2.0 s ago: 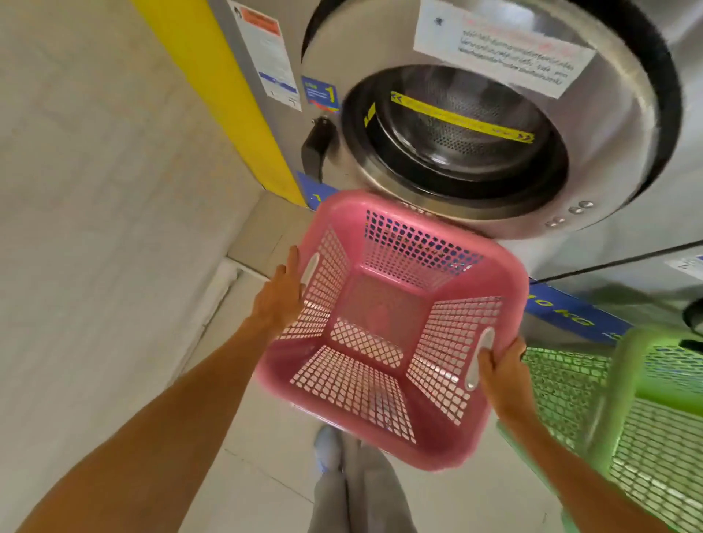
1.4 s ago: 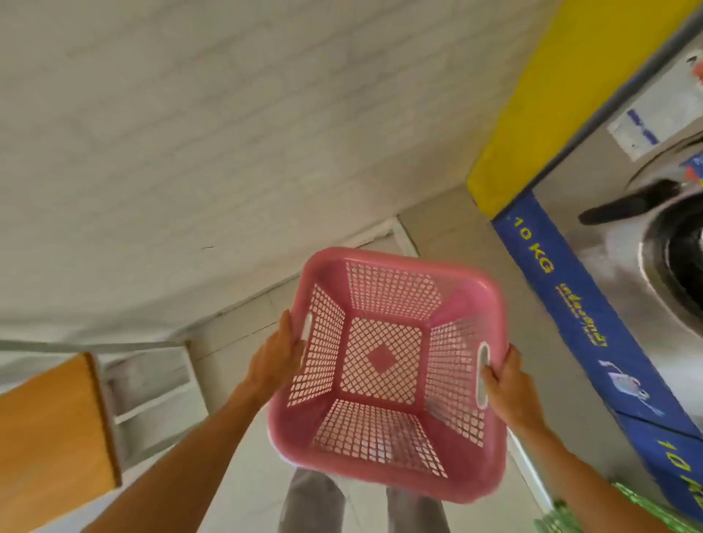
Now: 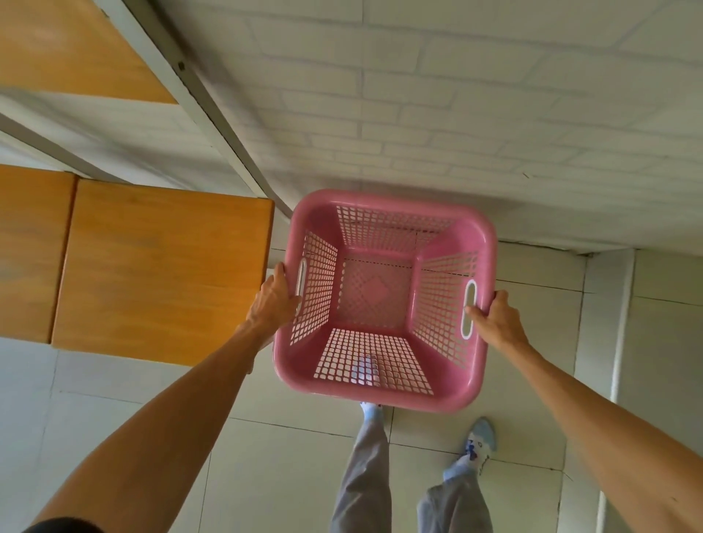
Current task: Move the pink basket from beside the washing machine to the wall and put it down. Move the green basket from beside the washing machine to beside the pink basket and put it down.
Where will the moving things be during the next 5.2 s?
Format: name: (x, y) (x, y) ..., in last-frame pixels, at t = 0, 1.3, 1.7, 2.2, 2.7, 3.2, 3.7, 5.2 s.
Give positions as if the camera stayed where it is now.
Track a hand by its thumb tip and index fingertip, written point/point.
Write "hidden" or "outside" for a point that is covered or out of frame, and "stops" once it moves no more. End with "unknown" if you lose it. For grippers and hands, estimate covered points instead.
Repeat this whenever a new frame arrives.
pink laundry basket: (382, 299) (368, 287) stops
green laundry basket: outside outside outside outside outside outside outside (644, 457)
left hand: (296, 293)/(287, 271) outside outside outside outside outside outside outside
right hand: (470, 306)/(488, 304) outside outside outside outside outside outside outside

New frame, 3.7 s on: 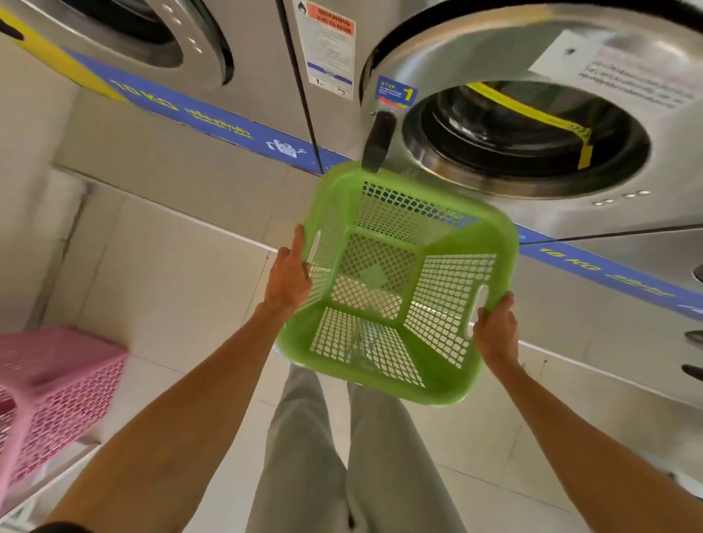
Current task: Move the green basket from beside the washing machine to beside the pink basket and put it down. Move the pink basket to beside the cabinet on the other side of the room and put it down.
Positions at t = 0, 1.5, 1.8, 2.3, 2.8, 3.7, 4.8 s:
pink laundry basket: (53, 398) (53, 398) (53, 398) (53, 398) (53, 398) (53, 398) (40, 386)
green laundry basket: (395, 282) outside outside (5, 259) (36, 254) (47, 244) (47, 244)
left hand: (308, 265)/(297, 224) outside outside outside outside outside outside
right hand: (485, 314)/(506, 300) outside outside outside (16, 191)/(16, 177) outside outside

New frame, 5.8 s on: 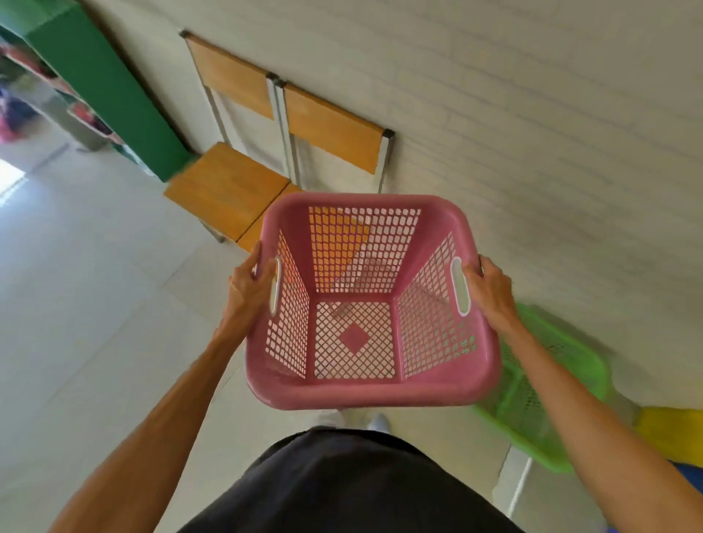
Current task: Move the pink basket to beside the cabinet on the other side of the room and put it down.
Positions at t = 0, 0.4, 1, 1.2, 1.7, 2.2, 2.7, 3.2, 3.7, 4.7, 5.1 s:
pink laundry basket: (368, 302) (192, 342) outside outside outside outside (12, 75) (103, 109) (147, 133) (129, 124) (129, 124)
left hand: (272, 257)/(257, 238) (38, 356)/(18, 343) outside outside outside outside outside (72, 92)/(85, 77) (122, 118)/(130, 108) (61, 62)/(79, 59) (42, 48)/(77, 44)
right hand: (470, 262)/(467, 267) (269, 252)/(282, 254) (42, 231)/(64, 242) (13, 194)/(34, 206) outside outside (61, 84)/(72, 98) (136, 127)/(149, 131) (176, 154)/(179, 156) (74, 67)/(116, 107) (39, 105)/(63, 122)

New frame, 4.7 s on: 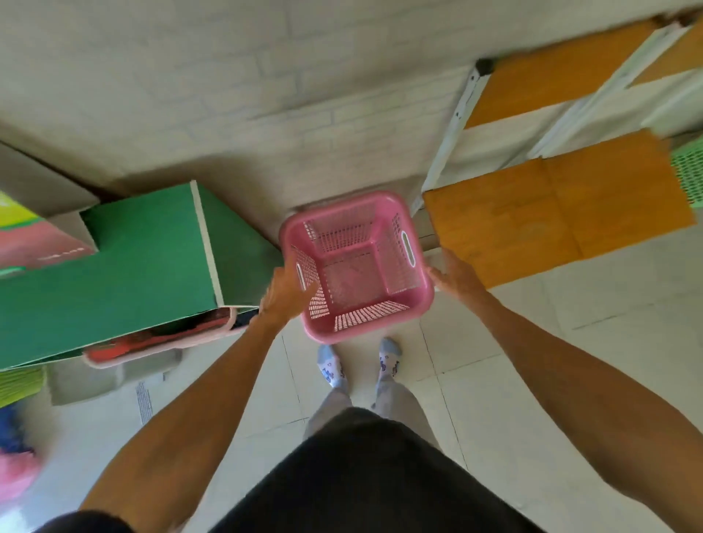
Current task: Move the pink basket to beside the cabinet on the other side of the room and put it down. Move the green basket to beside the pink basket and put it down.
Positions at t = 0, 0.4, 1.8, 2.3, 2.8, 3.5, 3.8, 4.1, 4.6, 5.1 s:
green laundry basket: (689, 173) (689, 173) (689, 173) (689, 173) (689, 173) (689, 173) (689, 173) (689, 173) outside outside
left hand: (323, 278)/(296, 255) (370, 277)/(360, 227) outside outside outside outside outside outside outside outside
right hand: (426, 256)/(441, 254) (507, 335)/(529, 322) outside outside outside outside outside outside outside outside

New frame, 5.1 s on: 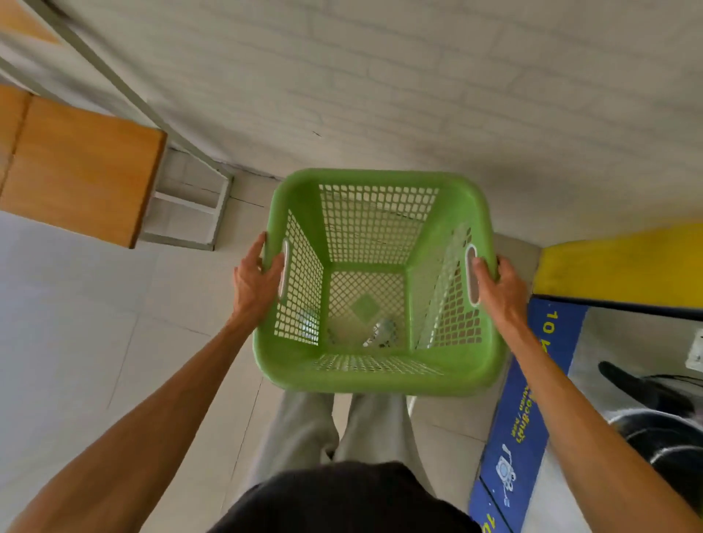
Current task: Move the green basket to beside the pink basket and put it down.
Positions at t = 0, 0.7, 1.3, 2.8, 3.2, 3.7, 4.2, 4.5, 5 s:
green laundry basket: (379, 284) outside outside outside outside outside outside outside outside
left hand: (282, 255)/(265, 233) outside outside outside outside outside outside outside outside
right hand: (477, 259)/(480, 266) outside outside outside outside outside outside outside outside

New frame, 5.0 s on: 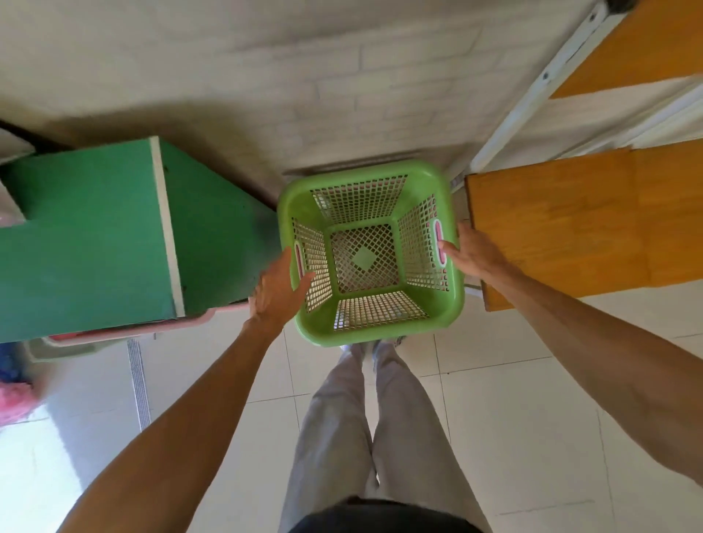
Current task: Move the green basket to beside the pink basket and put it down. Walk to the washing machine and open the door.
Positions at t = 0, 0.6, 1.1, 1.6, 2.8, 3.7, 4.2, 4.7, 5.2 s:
left hand: (314, 271)/(295, 251) (484, 235)/(465, 169) outside outside outside outside outside outside outside
right hand: (438, 241)/(451, 230) (630, 258)/(613, 247) outside unknown

